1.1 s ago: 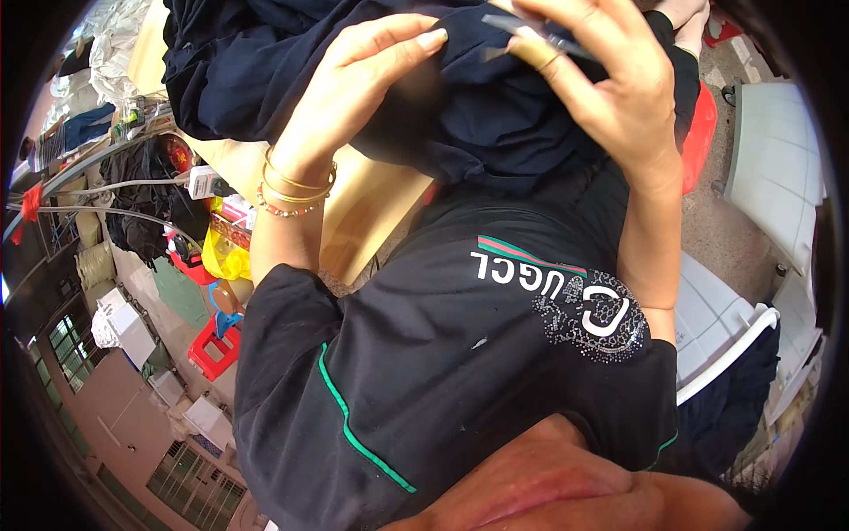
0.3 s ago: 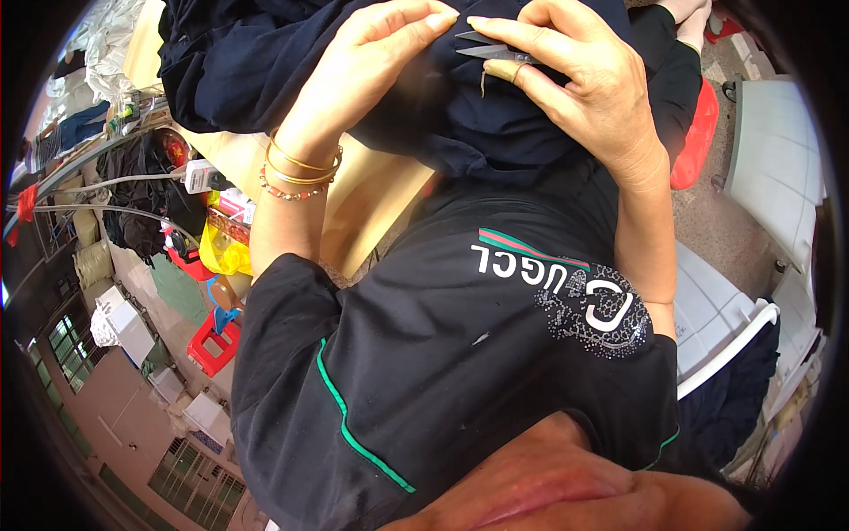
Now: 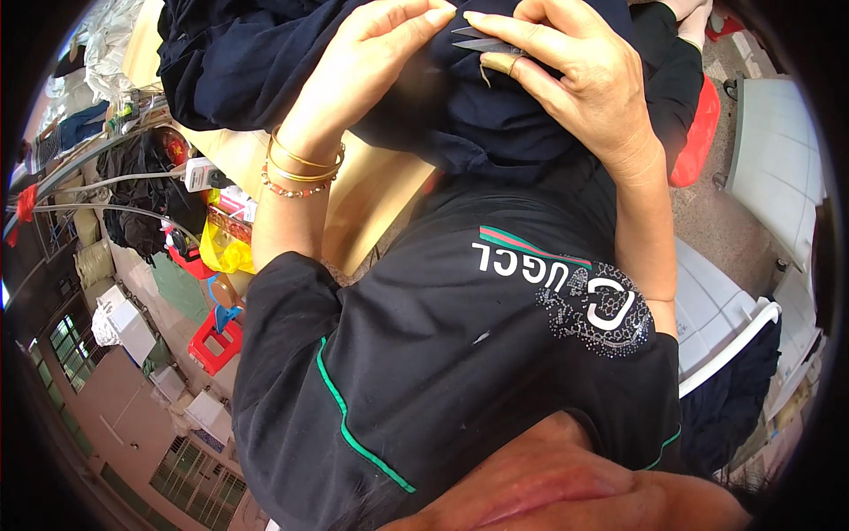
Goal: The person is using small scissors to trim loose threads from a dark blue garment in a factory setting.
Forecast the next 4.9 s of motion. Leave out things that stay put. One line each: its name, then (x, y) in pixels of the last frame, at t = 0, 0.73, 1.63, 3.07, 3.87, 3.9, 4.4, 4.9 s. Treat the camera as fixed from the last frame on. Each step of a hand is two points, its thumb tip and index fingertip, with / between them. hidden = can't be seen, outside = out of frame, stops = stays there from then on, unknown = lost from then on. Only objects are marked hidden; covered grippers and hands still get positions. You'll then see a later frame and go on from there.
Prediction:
small metal thread snips: (497, 45) (606, 82) hidden outside outside outside outside outside
dark blue buttoned garment: (418, 86) (384, 63) (395, 10) hidden hidden hidden hidden hidden
left hand: (430, 42)/(448, 20) (266, 107)/(226, 60) unknown
right hand: (499, 56)/(488, 15) (570, 105)/(593, 37) unknown

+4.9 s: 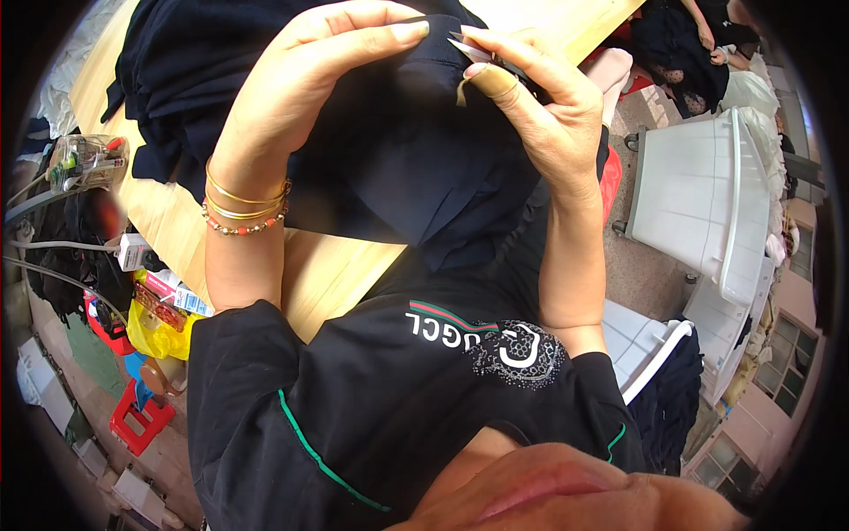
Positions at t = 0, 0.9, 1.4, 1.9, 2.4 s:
small metal thread snips: (488, 58) (481, 54) (493, 43) (505, 33) (451, 22)
dark blue garment: (398, 139) (415, 132) (418, 131) (411, 122) (390, 98)
left hand: (376, 34)/(405, 21) (386, 29)/(409, 23) (399, 42)/(410, 30) (396, 15)/(414, 9) (398, 26)/(405, 23)
right hand: (466, 77)/(467, 36) (468, 73)/(460, 37) (489, 55)/(491, 45) (473, 42)/outside (456, 37)/(456, 12)

